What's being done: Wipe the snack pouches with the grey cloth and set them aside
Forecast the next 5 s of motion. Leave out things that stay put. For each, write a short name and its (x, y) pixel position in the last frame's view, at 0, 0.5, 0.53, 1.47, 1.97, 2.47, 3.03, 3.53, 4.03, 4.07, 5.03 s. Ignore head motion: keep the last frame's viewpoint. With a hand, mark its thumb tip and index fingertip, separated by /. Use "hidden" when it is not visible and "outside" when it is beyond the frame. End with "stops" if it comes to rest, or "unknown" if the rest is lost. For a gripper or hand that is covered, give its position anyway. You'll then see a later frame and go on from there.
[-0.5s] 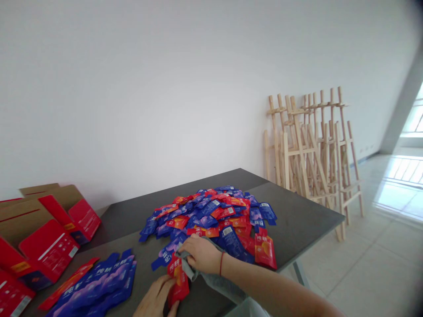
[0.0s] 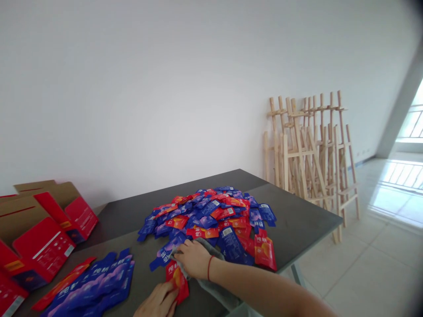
grey cloth: (208, 275) (204, 267) (203, 268) (196, 278) (202, 276) (193, 260) (196, 255) (203, 253) (200, 253) (200, 253) (190, 248)
red snack pouch: (175, 280) (174, 281) (174, 281) (174, 283) (175, 280) (179, 272) (181, 269) hidden hidden hidden (108, 264)
right hand: (180, 264)/(177, 259) (190, 295)/(174, 304) (190, 293)/(175, 301) (203, 279)/(190, 255) outside/(164, 301) (179, 263)/(175, 258) (181, 259)/(179, 250) (185, 252)/(183, 244) (184, 254)/(182, 245) (184, 254)/(182, 245) (190, 243)/(188, 238)

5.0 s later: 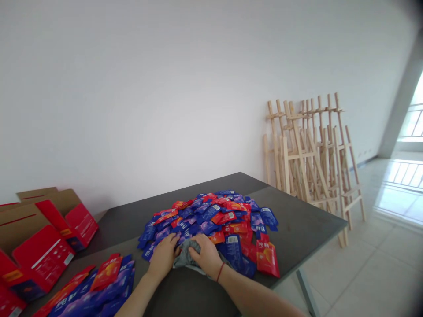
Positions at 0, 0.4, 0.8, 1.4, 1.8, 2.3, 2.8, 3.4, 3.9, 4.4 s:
grey cloth: (190, 255) (194, 256) (202, 250) (196, 257) (194, 266) (200, 253) (199, 258) (200, 273) (201, 263) (198, 269)
blue snack pouch: hidden (181, 259) (182, 262) (179, 270) (177, 276) (180, 275) (182, 279) (176, 282) (174, 274) (183, 280)
left hand: (176, 246)/(180, 237) (180, 271)/(181, 255) (182, 274)/(176, 257) unknown
right hand: (191, 250)/(189, 244) (193, 246)/(191, 242) (198, 235)/(196, 230) (184, 255)/(181, 249) (177, 275)/(172, 259) (192, 254)/(187, 244) (190, 262)/(185, 252) (185, 295)/(175, 294) (195, 259)/(192, 247) (187, 274)/(180, 262)

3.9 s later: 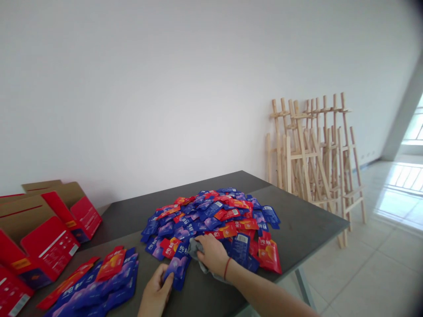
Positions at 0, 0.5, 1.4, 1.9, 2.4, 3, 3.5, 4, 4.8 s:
blue snack pouch: (178, 267) (186, 273) (168, 266) (177, 266) (174, 271) (173, 268) (174, 260) (176, 263) (173, 258)
left hand: (176, 270)/(172, 279) (188, 284)/(194, 286) (166, 261)/(165, 267) (173, 263)/(169, 271) (171, 266)/(169, 256) (172, 267)/(171, 254) (173, 268)/(171, 254) (173, 270)/(174, 255) (168, 264)/(168, 257)
right hand: (198, 254)/(194, 242) (191, 267)/(183, 256) (191, 263)/(179, 249) (193, 259)/(185, 247) (188, 266)/(180, 254) (187, 265)/(179, 253) (183, 279)/(172, 269) (189, 263)/(179, 250) (184, 285)/(174, 281)

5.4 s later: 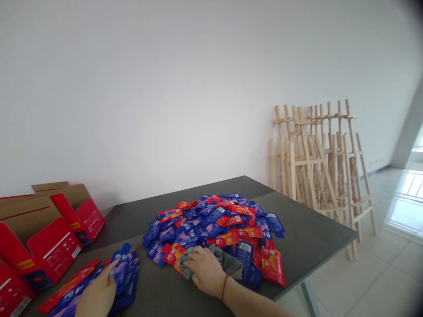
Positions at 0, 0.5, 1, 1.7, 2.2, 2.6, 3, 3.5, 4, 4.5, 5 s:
grey cloth: (211, 264) (212, 264) (215, 262) (212, 263) (211, 263) (215, 258) (209, 262) (211, 258) (206, 261) (207, 262) (206, 255)
red snack pouch: (174, 257) (174, 257) (186, 267) (185, 262) (183, 258) (185, 262) (180, 261) (182, 260) (172, 256) (180, 254) (180, 258)
left hand: (110, 272)/(118, 263) (123, 276)/(126, 269) (193, 279)/(187, 260) (185, 270)/(178, 257) (187, 263)/(185, 254) (188, 270)/(184, 251) (179, 274)/(182, 251) (178, 255)/(181, 254) (169, 255)/(173, 252) (171, 255)/(176, 258) (176, 254)/(180, 256)
right hand: (189, 276)/(181, 266) (189, 273)/(182, 263) (197, 259)/(190, 248) (191, 271)/(183, 264) (190, 271)/(181, 260) (195, 257)/(186, 243) (185, 280)/(175, 272) (188, 266)/(179, 255) (188, 277)/(178, 267) (183, 283)/(172, 274) (191, 266)/(181, 251)

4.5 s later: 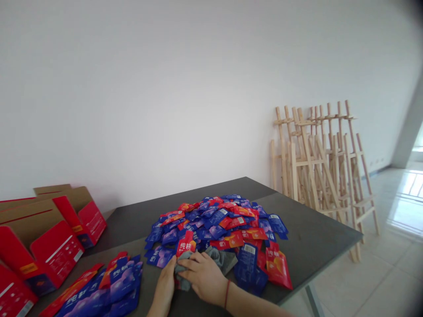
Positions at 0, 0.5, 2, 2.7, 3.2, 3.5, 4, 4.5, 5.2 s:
red snack pouch: (184, 256) (185, 261) (186, 262) hidden hidden (141, 283) stops
blue snack pouch: (161, 256) (161, 256) (161, 256) (161, 256) (161, 256) (164, 254) (165, 256) (184, 266) (180, 254)
right hand: (187, 286)/(176, 277) (195, 269)/(185, 253) (194, 268)/(185, 252) (196, 272)/(187, 257) (196, 273)/(187, 260) (196, 273)/(186, 262) (196, 273)/(186, 254) (197, 269)/(188, 260) (203, 267)/(192, 245)

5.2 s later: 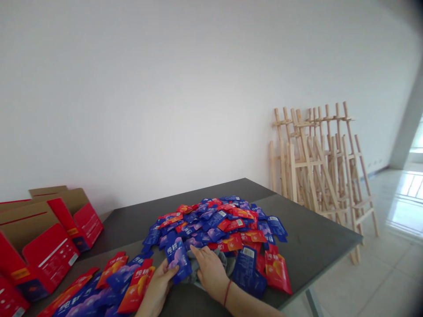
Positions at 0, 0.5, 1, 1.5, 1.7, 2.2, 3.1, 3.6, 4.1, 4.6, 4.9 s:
grey cloth: (208, 264) (207, 268) (205, 268) (203, 268) (204, 268) (204, 270) (206, 269) (205, 268) (209, 264) (200, 276) (206, 267)
blue snack pouch: (177, 259) (180, 267) (182, 275) (181, 274) (181, 274) (177, 270) (170, 265) (172, 269) (175, 269) stops
left hand: (180, 263)/(180, 254) (176, 262)/(181, 258) (178, 263)/(182, 262) unknown
right hand: (201, 271)/(190, 249) (191, 281)/(178, 271) (191, 276)/(181, 257) (187, 280)/(176, 265) (188, 277)/(178, 260) (188, 295)/(175, 294) (190, 285)/(179, 276) (190, 281)/(179, 268) (190, 278)/(182, 258) (186, 298)/(172, 296) (188, 282)/(178, 270)

